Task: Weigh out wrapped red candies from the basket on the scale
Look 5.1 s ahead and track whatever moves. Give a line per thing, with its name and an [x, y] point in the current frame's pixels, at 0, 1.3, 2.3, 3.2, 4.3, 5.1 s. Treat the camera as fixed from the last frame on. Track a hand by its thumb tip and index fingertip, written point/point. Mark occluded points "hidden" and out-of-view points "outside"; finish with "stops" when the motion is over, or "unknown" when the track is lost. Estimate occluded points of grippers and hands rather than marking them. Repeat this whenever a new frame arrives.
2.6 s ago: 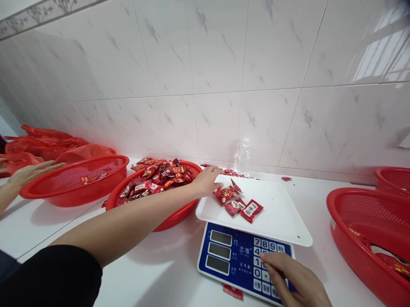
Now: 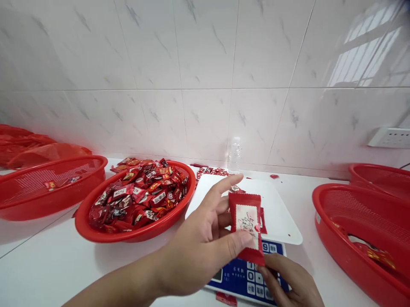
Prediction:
red candy packet with white label: [247, 227] [233, 205] [229, 212] [229, 217] [233, 214] [220, 190]
left hand: [252, 237]/[242, 179] [225, 216]/[219, 189] [226, 217]/[231, 209] [222, 214]/[225, 181] [229, 227]/[219, 208] [217, 190]/[222, 184]

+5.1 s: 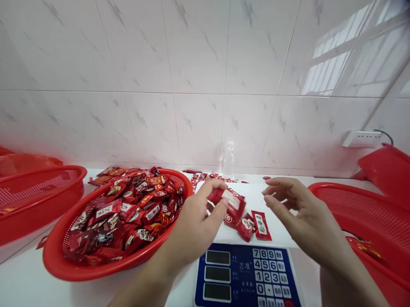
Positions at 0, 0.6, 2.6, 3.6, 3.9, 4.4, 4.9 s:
handful of red wrapped candies: [249, 224] [237, 215] hidden hidden [224, 209] [240, 208] [240, 208]
left hand: [227, 201]/[230, 194] [222, 204]/[225, 198] [245, 288]/[226, 291] [207, 213]/[198, 200] [184, 202]/[176, 192] [173, 205]/[165, 193] [179, 210]/[167, 202]
right hand: [266, 199]/[264, 187] [252, 217]/[241, 204] unknown

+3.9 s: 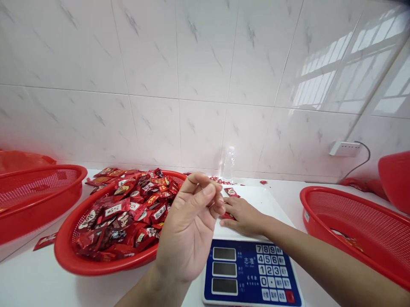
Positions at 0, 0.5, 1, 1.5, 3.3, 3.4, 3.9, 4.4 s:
handful of red wrapped candies: [229, 208] [243, 207] [242, 208] [241, 218] hidden [245, 222] [245, 199] [241, 189]
left hand: [214, 190]/[208, 182] [208, 191]/[202, 182] [213, 195]/[205, 188] [218, 200]/[209, 194] [243, 210]/[237, 209] [242, 210]/[237, 209] [243, 197]/[245, 190] [248, 202]/[233, 175]
right hand: [221, 221]/[216, 211] [234, 189]/[235, 185] [227, 193]/[228, 187] [214, 206]/[214, 201] unknown

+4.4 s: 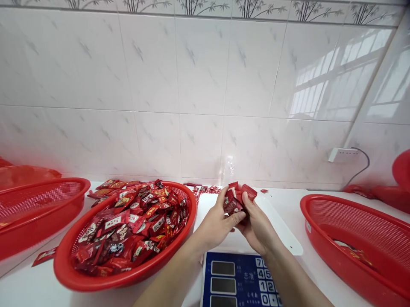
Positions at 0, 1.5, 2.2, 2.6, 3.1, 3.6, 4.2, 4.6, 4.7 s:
handful of red wrapped candies: [238, 200] [367, 200] hidden hidden hidden hidden hidden hidden hidden
handful of red and orange wrapped candies: hidden hidden hidden hidden hidden hidden [222, 214] [241, 236] [241, 236]
left hand: [245, 213]/[231, 186] [241, 208]/[240, 194] [247, 213]/[248, 199] [261, 232]/[265, 215] [167, 251]/[183, 226] [175, 230]/[179, 230] [221, 212]/[219, 205] [193, 211]/[194, 206] [184, 222]/[186, 213]
right hand: [243, 193]/[234, 189] [336, 194]/[363, 183] unknown

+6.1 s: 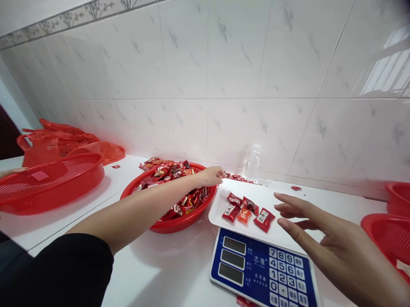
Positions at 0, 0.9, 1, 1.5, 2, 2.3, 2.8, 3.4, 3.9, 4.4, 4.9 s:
handful of red and orange wrapped candies: [246, 211] [246, 211] [246, 211] [246, 211] [246, 211] [246, 211] [265, 206] [252, 188] hidden hidden hidden
left hand: [223, 185]/[226, 181] [198, 189]/[201, 188] [198, 183]/[202, 182] [196, 199]/[201, 201] [198, 191]/[198, 191] [231, 193]/[228, 189] [277, 227]/[269, 206] [254, 198]/[255, 192] unknown
right hand: [283, 221]/[275, 199] [279, 219]/[272, 202] [279, 219]/[272, 202] [280, 219]/[272, 201] [284, 220]/[276, 201] [288, 217]/[280, 196] [289, 213]/[282, 191] [294, 219]/[288, 195] [284, 221]/[279, 199] [282, 222]/[279, 202] [281, 221]/[276, 200]

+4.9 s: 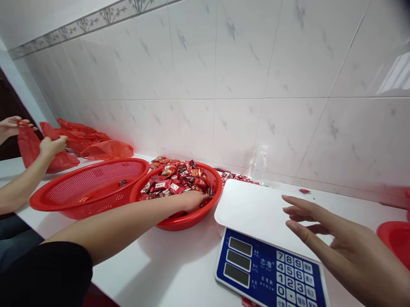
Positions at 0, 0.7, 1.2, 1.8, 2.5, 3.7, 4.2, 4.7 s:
handful of red and gold wrapped candies: hidden [203, 162] [251, 185] [251, 184] [244, 184] [260, 203] [262, 208] [264, 207]
left hand: [201, 210]/[211, 199] [209, 172]/[208, 169] [260, 185]/[258, 179] [254, 184]/[252, 180] [252, 184]/[256, 184] [258, 203]/[257, 181] [263, 225]/[266, 217] [265, 224]/[268, 221]
right hand: [291, 223]/[285, 201] [291, 223]/[284, 203] [270, 201]/[265, 184] [283, 190]/[279, 183] [263, 195]/[261, 198] [279, 196]/[274, 191] [273, 208]/[260, 197] [274, 211]/[269, 201]

